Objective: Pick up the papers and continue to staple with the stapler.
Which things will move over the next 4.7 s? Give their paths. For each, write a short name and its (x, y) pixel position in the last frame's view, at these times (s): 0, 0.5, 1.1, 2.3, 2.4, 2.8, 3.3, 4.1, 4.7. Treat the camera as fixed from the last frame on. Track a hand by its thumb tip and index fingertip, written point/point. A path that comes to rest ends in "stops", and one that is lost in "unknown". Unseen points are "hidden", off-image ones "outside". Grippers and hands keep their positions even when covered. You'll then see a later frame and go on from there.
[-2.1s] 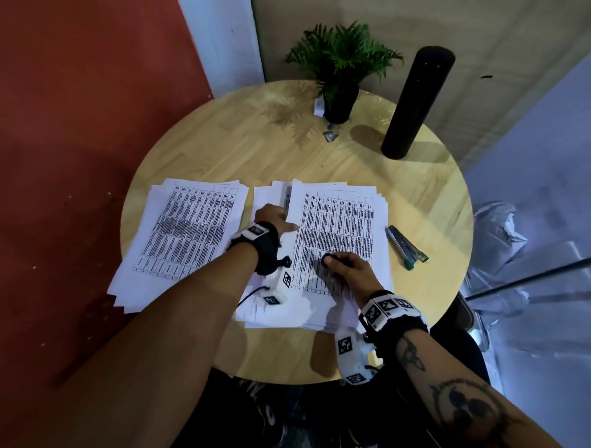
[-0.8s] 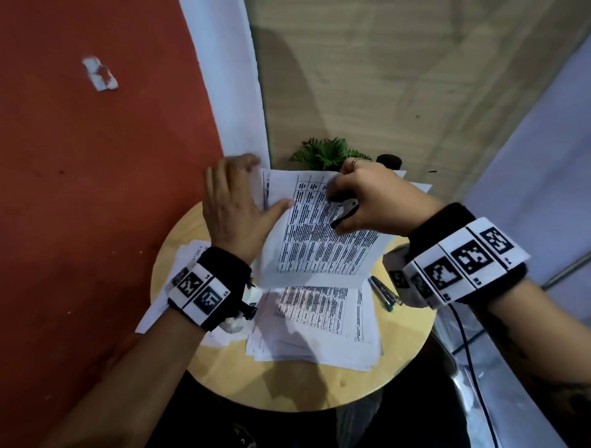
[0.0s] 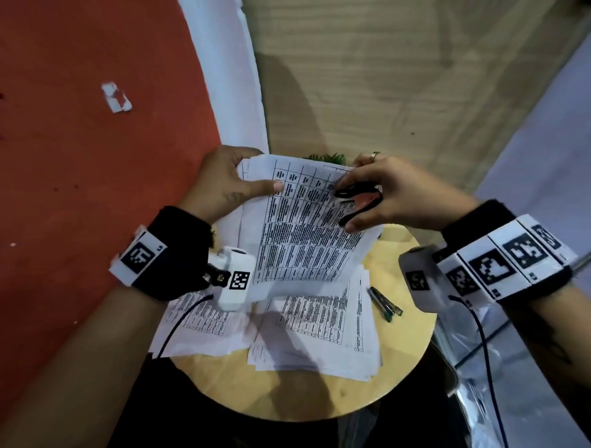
black staple remover: (358, 200) (356, 200) (332, 170) (306, 192) (304, 187) (313, 173) (325, 167) (325, 195) (318, 191)
set of printed sheets: (303, 226) (306, 235) (304, 233) (296, 246) (294, 246) (295, 236) (302, 219) (272, 247) (280, 248)
left hand: (292, 188)/(280, 172) (312, 196)/(303, 191) (300, 175)/(297, 170) (290, 190)/(286, 188) (291, 187)/(290, 185) (292, 172)/(296, 168) (275, 154)/(269, 157) (274, 190)/(266, 191) (299, 189)/(291, 197)
right hand: (338, 232)/(329, 195) (334, 234)/(324, 194) (316, 188)/(310, 145) (300, 192)/(300, 180) (298, 189)/(297, 176) (296, 180)/(298, 157) (312, 173)/(321, 163) (316, 221)/(306, 188) (307, 208)/(299, 176)

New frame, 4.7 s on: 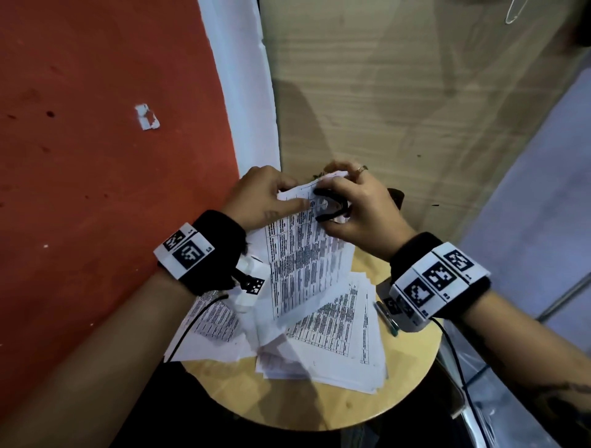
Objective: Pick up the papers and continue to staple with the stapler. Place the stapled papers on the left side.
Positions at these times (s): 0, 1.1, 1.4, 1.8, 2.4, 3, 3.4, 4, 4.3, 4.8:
black staple remover: (332, 204) (319, 208) (318, 209) (323, 200) (328, 196) (347, 222) (330, 235) (323, 222) (337, 300) (345, 332)
set of printed sheets: (297, 254) (308, 264) (308, 264) (307, 258) (302, 238) (285, 242) (286, 247) (284, 233) (227, 264) (218, 295)
left hand: (316, 202)/(309, 209) (319, 204)/(301, 211) (316, 209)/(309, 209) (305, 200)/(307, 195) (313, 185)/(302, 192) (285, 193)/(274, 202) (277, 209)/(282, 205) (263, 242)/(252, 232) (203, 259)/(192, 257) (202, 286)/(181, 270)
right hand: (322, 219)/(316, 191) (316, 213)/(306, 194) (314, 214)/(309, 201) (310, 204)/(308, 186) (315, 200)/(317, 185) (331, 232)/(338, 213) (323, 251)/(314, 231) (319, 236)/(319, 216) (329, 298)/(334, 299) (343, 324)/(343, 331)

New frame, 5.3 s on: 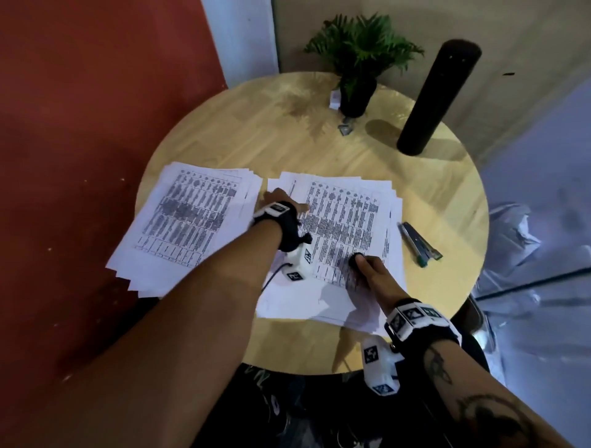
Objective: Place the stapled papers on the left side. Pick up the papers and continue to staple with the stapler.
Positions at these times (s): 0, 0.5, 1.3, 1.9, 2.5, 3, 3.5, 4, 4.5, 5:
black staple remover: (356, 261) (356, 263) (386, 144) (430, 69) hidden hidden hidden hidden (396, 129) (382, 58)
set of printed sheets: (334, 240) (331, 240) (329, 194) (320, 188) hidden hidden hidden hidden (262, 244) (252, 191)
left hand: (313, 207)/(279, 197) (304, 210)/(282, 202) (289, 179)/(287, 161) outside unknown
right hand: (354, 255)/(353, 260) (355, 259)/(353, 261) (367, 167)/(366, 135) (376, 147)/(357, 42) unknown

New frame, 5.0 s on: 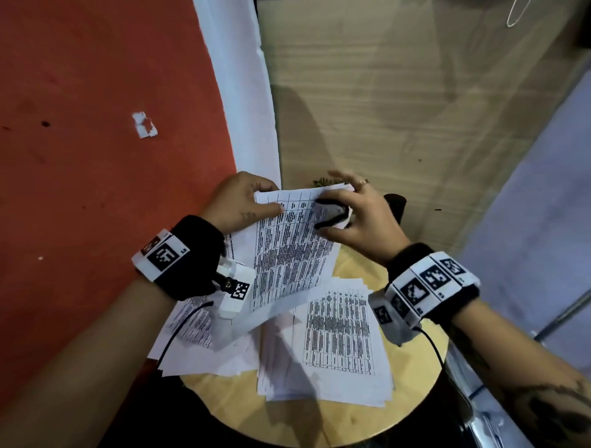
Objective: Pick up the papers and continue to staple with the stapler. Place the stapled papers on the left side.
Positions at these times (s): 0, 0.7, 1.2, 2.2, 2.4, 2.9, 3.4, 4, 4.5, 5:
black staple remover: (333, 212) (336, 206) (327, 208) (325, 208) (326, 201) (336, 190) (349, 223) (338, 234) (354, 214) (351, 291)
set of printed sheets: (288, 256) (296, 259) (300, 268) (300, 284) (300, 280) (309, 264) (296, 231) (293, 252) (309, 225) (219, 293)
left hand: (291, 208)/(286, 205) (318, 205)/(311, 200) (320, 200)/(306, 203) (315, 205)/(311, 203) (309, 202)/(309, 197) (314, 190)/(313, 189) (298, 182)/(285, 188) (293, 202)/(290, 202) (251, 208)/(241, 186) (196, 281)/(188, 274)
right hand: (319, 231)/(318, 201) (314, 228)/(316, 197) (319, 219)/(316, 187) (314, 212)/(313, 197) (313, 208)/(310, 187) (314, 201)/(320, 174) (331, 226)/(340, 211) (329, 247)/(327, 225) (353, 227)/(348, 208) (345, 290)/(345, 289)

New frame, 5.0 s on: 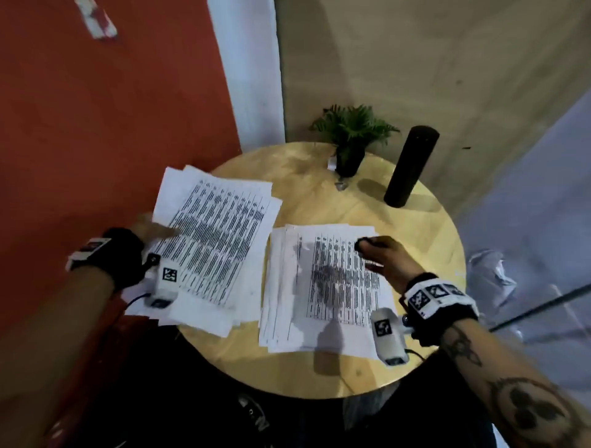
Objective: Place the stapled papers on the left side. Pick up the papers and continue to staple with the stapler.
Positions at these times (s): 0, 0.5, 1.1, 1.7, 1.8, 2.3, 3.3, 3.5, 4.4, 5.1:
black staple remover: (366, 245) (356, 286) (355, 286) (361, 277) (367, 267) (369, 197) (392, 151) (401, 141) (339, 111) (333, 117)
set of printed sheets: (212, 242) (203, 275) stops
set of printed sheets: (331, 286) (331, 286) (338, 283) (332, 268) (332, 258) (338, 225) (334, 197) (336, 196) (337, 233) (328, 242)
left hand: (184, 229)/(175, 219) (200, 240)/(175, 225) (320, 250)/(303, 252) (307, 238)/(300, 239) (307, 232)/(302, 229) (304, 205)/(299, 190) (307, 119)/(292, 125) (307, 111)/(296, 119) (332, 92)/(310, 104) (322, 108)/(320, 110)
right hand: (359, 243)/(359, 242) (352, 287)/(354, 284) (349, 287)/(355, 286) (357, 277)/(361, 275) (358, 269)/(364, 265) (353, 213)/(356, 187) (366, 187)/(360, 135) (361, 174)/(363, 127) (334, 133)/(313, 73) (321, 124)/(318, 94)

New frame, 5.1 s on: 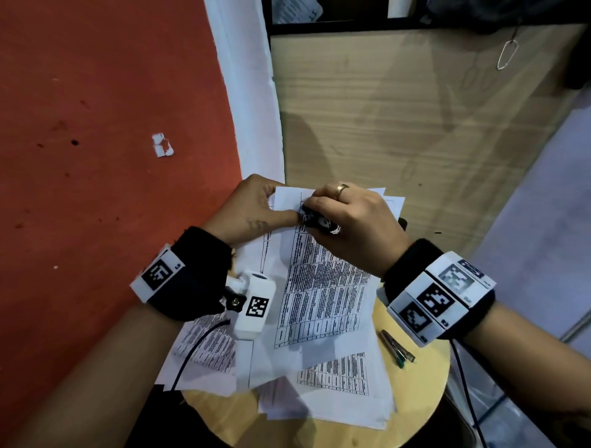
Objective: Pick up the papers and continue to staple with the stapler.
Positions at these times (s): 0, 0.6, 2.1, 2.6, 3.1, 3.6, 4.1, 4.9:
black staple remover: (317, 218) (320, 221) (336, 219) (335, 219) (326, 213) (318, 217) (318, 224) (347, 223)
set of printed sheets: (314, 282) (318, 290) (296, 256) (304, 247) (311, 271) (310, 277) (300, 279) (306, 283)
left hand: (310, 215)/(309, 215) (308, 221)/(316, 209) (295, 211)/(286, 212) (307, 207)/(298, 200) (322, 213)/(306, 219) (321, 213)/(304, 218) (307, 227)/(310, 216) (313, 225)/(307, 223)
right hand: (311, 221)/(309, 207) (314, 222)/(315, 214) (327, 238)/(326, 211) (320, 239)/(318, 212) (320, 225)/(314, 196) (316, 225)/(306, 204) (315, 224)/(311, 213) (335, 233)/(337, 218)

